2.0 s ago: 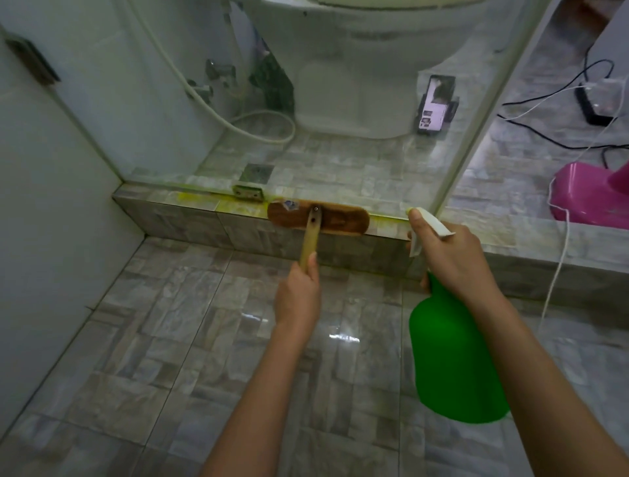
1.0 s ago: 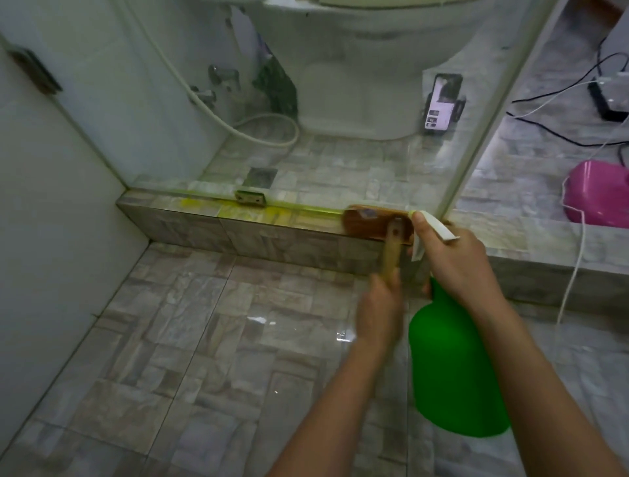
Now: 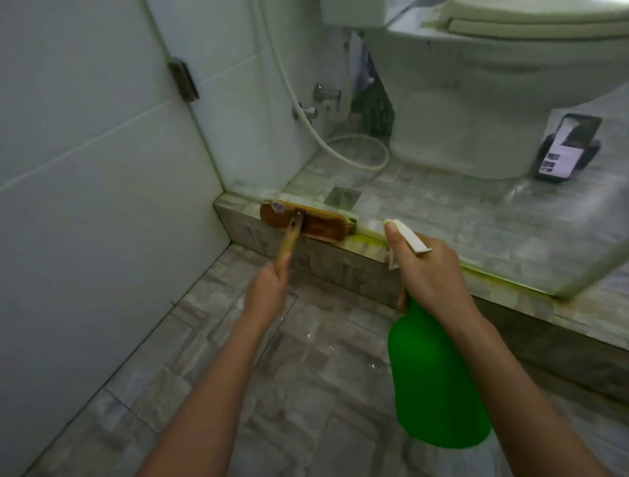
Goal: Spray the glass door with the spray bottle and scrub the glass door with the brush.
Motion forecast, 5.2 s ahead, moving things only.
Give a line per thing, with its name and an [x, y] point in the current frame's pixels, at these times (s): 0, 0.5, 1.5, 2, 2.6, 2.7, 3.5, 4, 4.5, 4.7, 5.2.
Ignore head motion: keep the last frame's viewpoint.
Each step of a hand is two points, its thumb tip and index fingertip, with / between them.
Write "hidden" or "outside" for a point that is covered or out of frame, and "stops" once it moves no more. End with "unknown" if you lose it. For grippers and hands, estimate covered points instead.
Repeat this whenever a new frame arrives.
wooden scrub brush with yellow bristles: [298, 222] [239, 209] [252, 179] [241, 177] [245, 177] [302, 194] [428, 221] [407, 211] [439, 251] [535, 145] outside
green spray bottle: [433, 366] [392, 350] [392, 326] [383, 318] [420, 322] [447, 323] outside outside outside outside outside
left hand: [292, 254]/[289, 280] [239, 235]/[239, 266] [261, 195]/[282, 208] [242, 188]/[265, 206] [262, 190]/[290, 205] [312, 211]/[340, 230] [450, 256]/[484, 289] [398, 259]/[396, 270] [439, 305]/[438, 315] [521, 225]/[501, 237] [604, 217]/[556, 222]
right hand: [389, 222]/[394, 260] [352, 218]/[360, 255] [371, 197]/[355, 239] [364, 185]/[350, 232] [410, 183]/[388, 224] [436, 178]/[411, 222] outside outside/[608, 275] outside outside outside

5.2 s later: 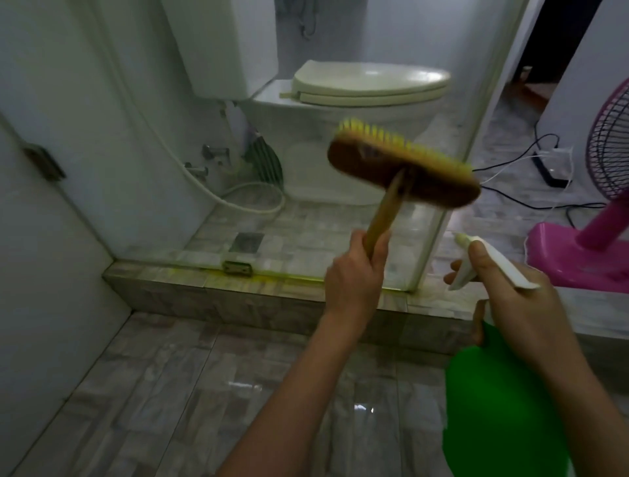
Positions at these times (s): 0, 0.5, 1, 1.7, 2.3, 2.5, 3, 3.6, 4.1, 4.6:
wooden scrub brush with yellow bristles: [401, 178] [309, 71] [258, 182] outside [150, 87] [148, 94] outside outside hidden hidden
green spray bottle: [499, 398] [458, 356] [451, 266] [468, 174] [184, 96] [120, 108] outside hidden hidden hidden
left hand: [385, 234]/[372, 241] [309, 147]/[315, 178] [254, 234]/[263, 243] [304, 80]/[310, 123] [138, 146]/[161, 174] [142, 156]/[166, 174] [6, 33]/[76, 89] outside unknown
right hand: [479, 243]/[450, 280] [427, 182]/[407, 226] [436, 26]/[422, 114] outside outside outside outside unknown

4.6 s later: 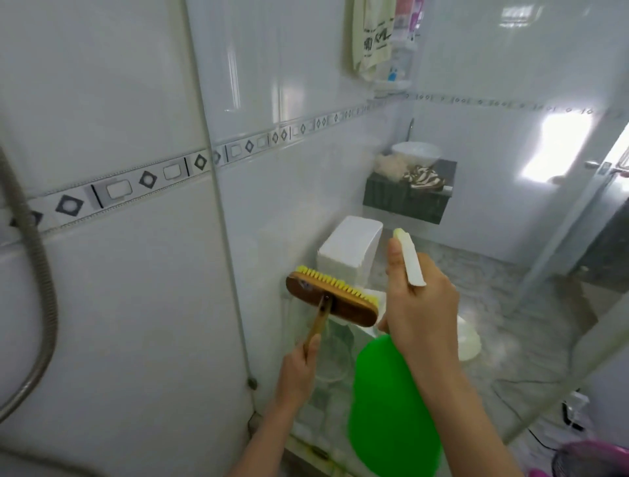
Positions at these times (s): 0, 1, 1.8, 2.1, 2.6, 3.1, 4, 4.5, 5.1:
wooden scrub brush with yellow bristles: [327, 302] [424, 295] [547, 272] [511, 321] [481, 372] [489, 291] [383, 109] [363, 153] outside
green spray bottle: [391, 393] outside outside outside outside outside outside [610, 368] outside
left hand: [318, 337]/[315, 362] [423, 341]/[414, 356] [545, 328]/[523, 340] [515, 377]/[501, 386] [472, 421]/[461, 427] [481, 348]/[481, 359] [390, 166]/[390, 212] [360, 198]/[370, 246] unknown
right hand: [392, 240]/[386, 279] [614, 282]/[565, 325] outside outside [564, 429]/[539, 447] outside/[595, 414] outside/[608, 205] [605, 147]/[542, 208] outside

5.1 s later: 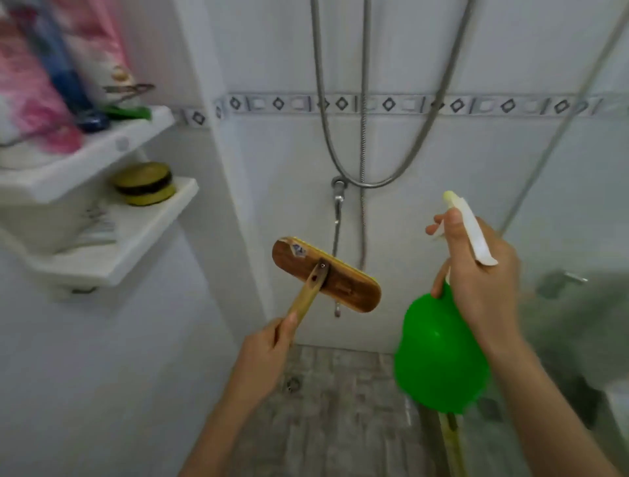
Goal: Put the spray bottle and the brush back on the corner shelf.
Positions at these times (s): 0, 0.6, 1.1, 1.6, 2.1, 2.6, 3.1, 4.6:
wooden scrub brush with yellow bristles: [320, 274] outside hidden hidden hidden hidden outside outside
green spray bottle: [440, 339] outside hidden hidden hidden hidden hidden hidden
left hand: [293, 314]/[287, 345] outside unknown
right hand: [455, 210]/[434, 234] outside unknown

